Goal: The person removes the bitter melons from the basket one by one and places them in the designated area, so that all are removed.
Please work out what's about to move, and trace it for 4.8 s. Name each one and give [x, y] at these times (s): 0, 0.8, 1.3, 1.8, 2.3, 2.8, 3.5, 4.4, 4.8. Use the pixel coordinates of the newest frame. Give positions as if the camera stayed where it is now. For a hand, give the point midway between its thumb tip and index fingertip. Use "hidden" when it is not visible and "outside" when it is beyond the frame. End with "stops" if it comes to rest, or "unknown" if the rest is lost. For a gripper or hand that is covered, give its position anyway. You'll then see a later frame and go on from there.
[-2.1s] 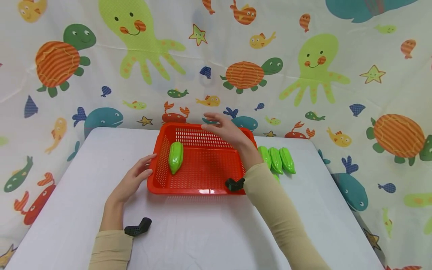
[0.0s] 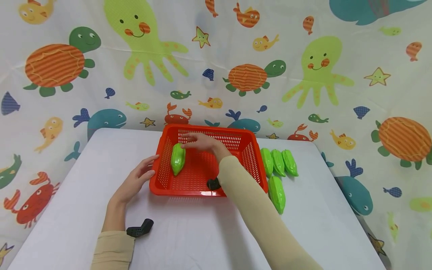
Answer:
green bitter melon: [178, 159] [178, 159] [179, 164] [186, 161] [190, 159] [191, 155] [200, 145] [239, 142] [259, 148]
right hand: [176, 142] [174, 155] [173, 158] [175, 157] [178, 156] [180, 151] [189, 141] [233, 136] [255, 142]

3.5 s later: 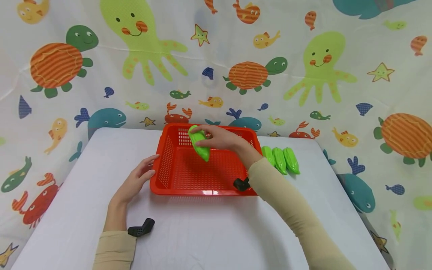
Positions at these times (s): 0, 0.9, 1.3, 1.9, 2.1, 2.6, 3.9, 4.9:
green bitter melon: [199, 143] [238, 140] [258, 146] [287, 165] [291, 170] [295, 182] [293, 190] hidden
right hand: [189, 140] [232, 134] [255, 141] [284, 159] [287, 166] [291, 177] [288, 185] unknown

